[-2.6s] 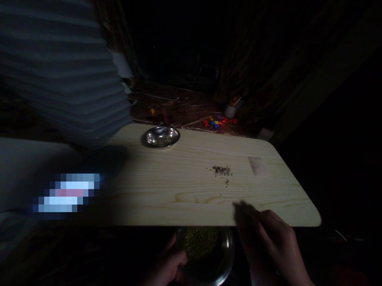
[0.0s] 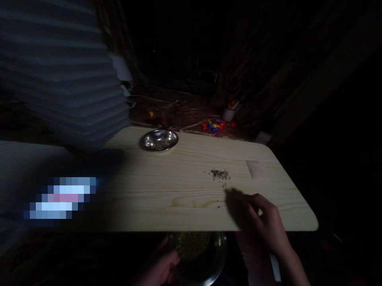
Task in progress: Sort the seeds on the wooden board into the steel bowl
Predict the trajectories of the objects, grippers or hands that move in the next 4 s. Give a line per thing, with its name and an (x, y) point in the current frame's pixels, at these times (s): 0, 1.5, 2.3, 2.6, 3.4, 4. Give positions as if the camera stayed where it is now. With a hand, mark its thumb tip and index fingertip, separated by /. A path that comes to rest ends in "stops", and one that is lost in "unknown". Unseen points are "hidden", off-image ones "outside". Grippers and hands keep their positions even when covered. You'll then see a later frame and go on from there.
large steel bowl of green beans: (198, 256) (169, 259) hidden hidden (200, 254) (200, 255)
thin metal sorting tool: (240, 200) (188, 224) (240, 198) (237, 213) (235, 209) (232, 209)
left hand: (186, 255)/(189, 229) (151, 262)/(154, 261) unknown
right hand: (246, 204)/(240, 203) (193, 226)/(180, 228) (246, 203)/(236, 195) (240, 218)/(231, 214) (240, 214)/(234, 212) (238, 213)/(232, 215)

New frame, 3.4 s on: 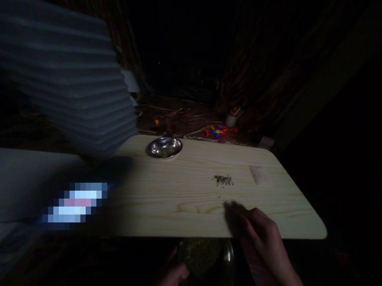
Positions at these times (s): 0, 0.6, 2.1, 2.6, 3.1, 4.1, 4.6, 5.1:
thin metal sorting tool: (239, 214) (236, 214) (218, 228) (229, 215) (229, 210) (230, 184) (247, 200) (247, 212)
left hand: (193, 269)/(197, 243) (193, 265)/(197, 243) (186, 260)/(190, 244) stops
right hand: (244, 220)/(238, 218) (242, 219)/(236, 221) (226, 232)/(220, 239) (235, 220)/(228, 222) (237, 216)/(229, 219) (238, 189)/(231, 184) (251, 204)/(243, 198) (251, 217)/(244, 216)

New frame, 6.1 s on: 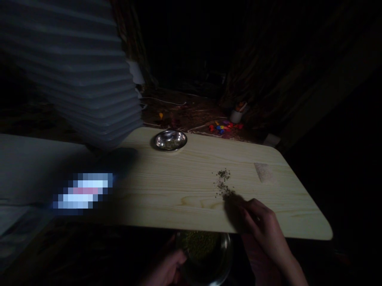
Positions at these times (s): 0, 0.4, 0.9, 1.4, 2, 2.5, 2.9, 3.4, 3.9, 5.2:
thin metal sorting tool: (238, 205) (235, 211) (240, 204) (231, 202) (226, 206) (232, 206) (226, 209) (222, 213) (245, 199) (239, 229)
left hand: (190, 251)/(196, 235) (189, 254)/(195, 237) (188, 255)/(193, 239) (185, 256)/(191, 240) (184, 256)/(192, 236) (185, 256)/(190, 243) (182, 255)/(187, 244) (181, 255)/(186, 245) (184, 254)/(190, 241) (191, 257)/(195, 244)
right hand: (243, 211)/(236, 211) (240, 216)/(234, 218) (244, 209)/(238, 210) (236, 208)/(229, 209) (232, 213)/(224, 213) (234, 212)/(228, 214) (231, 215)/(224, 216) (227, 221)/(220, 223) (251, 206)/(245, 201) (249, 242)/(241, 244)

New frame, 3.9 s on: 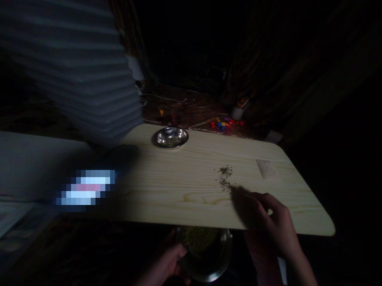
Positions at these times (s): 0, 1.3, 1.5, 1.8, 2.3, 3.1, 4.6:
large steel bowl of green beans: (204, 252) (208, 256) (209, 256) (210, 257) (209, 256) (208, 255) (206, 254)
thin metal sorting tool: (247, 195) (241, 225) (241, 230) (247, 218) (242, 225) (237, 209) (231, 221)
left hand: (187, 249)/(193, 236) (194, 252)/(197, 239) (193, 254)/(197, 238) (195, 252)/(200, 236) (194, 253)/(199, 235) (194, 251)/(199, 236) (191, 251)/(196, 239)
right hand: (253, 202)/(247, 198) (252, 237)/(244, 239) (258, 239)/(252, 243) (256, 223)/(251, 227) (250, 229)/(244, 233) (243, 214)/(239, 216) (237, 221)/(232, 225)

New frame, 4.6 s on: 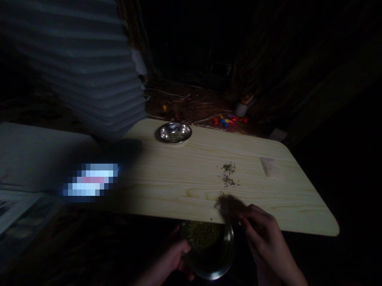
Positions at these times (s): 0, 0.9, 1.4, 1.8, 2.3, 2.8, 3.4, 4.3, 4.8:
thin metal sorting tool: (233, 218) (233, 208) (234, 221) (234, 219) (238, 201) (233, 204) (231, 208) (232, 196) (231, 198)
left hand: (192, 245)/(198, 233) (194, 244)/(200, 231) (193, 245)/(199, 230) (193, 245)/(198, 234) (192, 245)/(197, 229) (192, 245)/(196, 235) (191, 244)/(197, 232) (184, 244)/(188, 228) (185, 243)/(189, 229)
right hand: (240, 218)/(234, 221) (240, 213)/(233, 215) (243, 223)/(236, 224) (242, 224)/(235, 226) (241, 203)/(236, 203) (239, 209)/(233, 211) (238, 213)/(232, 215) (238, 203)/(232, 206) (237, 205)/(230, 206)

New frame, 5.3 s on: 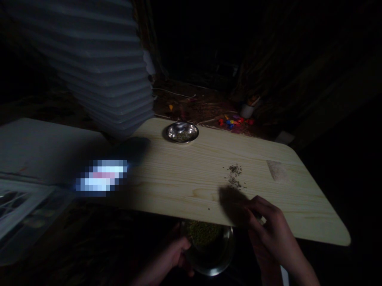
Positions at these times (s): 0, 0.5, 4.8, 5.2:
large steel bowl of green beans: (207, 246) (207, 247) hidden (224, 245)
pile of small seeds: (235, 176) (235, 176) (228, 177) (229, 188)
thin metal sorting tool: (238, 206) (225, 212) (234, 188) (265, 199)
right hand: (244, 213)/(237, 213) (233, 217)/(223, 218) (243, 197)/(232, 184) (277, 216)/(267, 200)

